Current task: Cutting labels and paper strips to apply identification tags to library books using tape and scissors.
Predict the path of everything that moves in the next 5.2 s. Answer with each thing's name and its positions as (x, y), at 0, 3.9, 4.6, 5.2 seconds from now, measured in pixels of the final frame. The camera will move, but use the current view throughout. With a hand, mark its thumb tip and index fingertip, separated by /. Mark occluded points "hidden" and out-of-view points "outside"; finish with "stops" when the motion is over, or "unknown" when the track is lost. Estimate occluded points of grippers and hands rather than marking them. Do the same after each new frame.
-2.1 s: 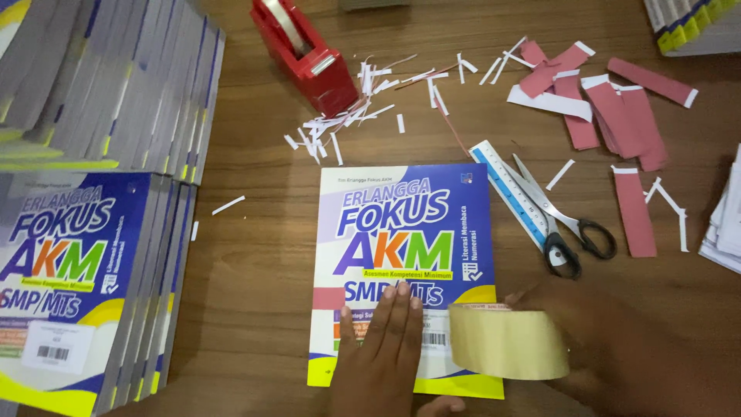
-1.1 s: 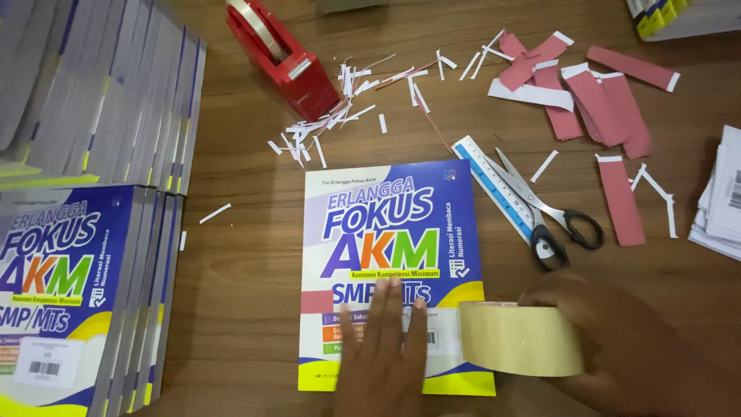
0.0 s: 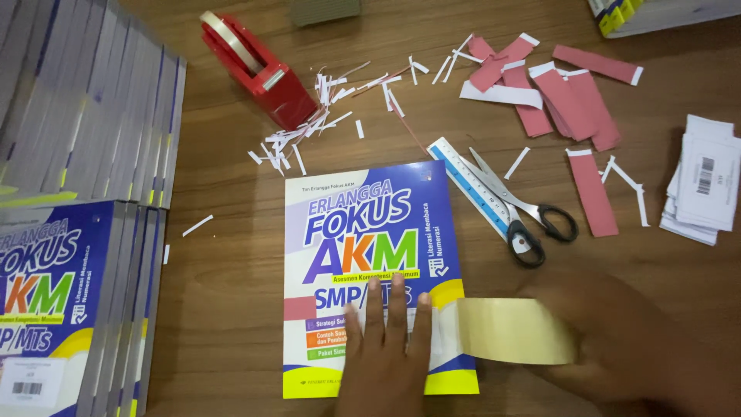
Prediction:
roll of clear packing tape: (516, 330) (518, 257) (354, 241) (354, 241)
black-handled scissors: (518, 208) (524, 393) (538, 300) (544, 299)
left hand: (423, 355)/(431, 302) (474, 273)/(499, 252) (377, 384)/(376, 352) (381, 394)/(374, 346)
right hand: (532, 364)/(516, 321) outside (573, 354)/(567, 309) (414, 383)/(422, 313)

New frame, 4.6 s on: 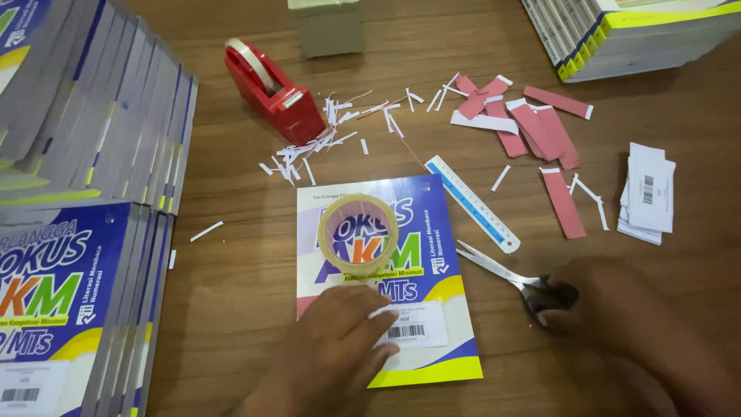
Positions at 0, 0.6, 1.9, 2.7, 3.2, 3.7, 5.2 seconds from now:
roll of clear packing tape: (358, 234) (358, 234) (378, 211) (437, 255) (437, 259) (466, 266) hidden
left hand: (393, 345)/(391, 316) (392, 364)/(382, 323) (363, 346)/(362, 296) (404, 301)/(410, 246) (405, 274)/(405, 267) (433, 298)/(425, 295) (357, 306)/(357, 299)
right hand: (554, 323)/(547, 287) (418, 359)/(425, 292) (388, 264)/(382, 244) (453, 315)/(439, 289) (441, 331)/(444, 288) (460, 305)/(467, 307) unknown

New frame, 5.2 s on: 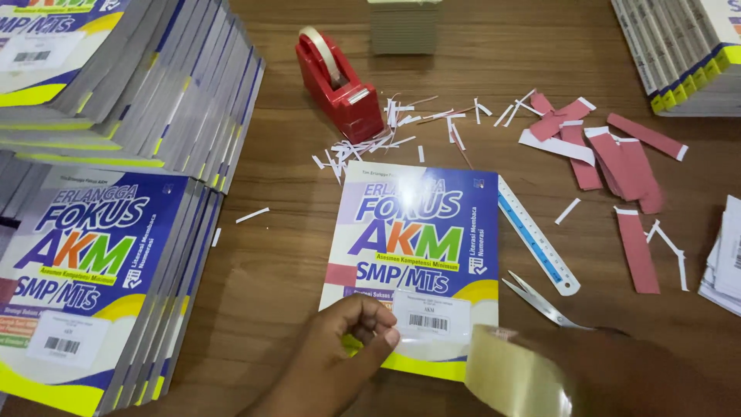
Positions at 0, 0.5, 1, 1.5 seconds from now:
left hand: (391, 340)/(392, 331) (394, 323)/(380, 282) (395, 326)/(390, 298) (396, 328)/(390, 300)

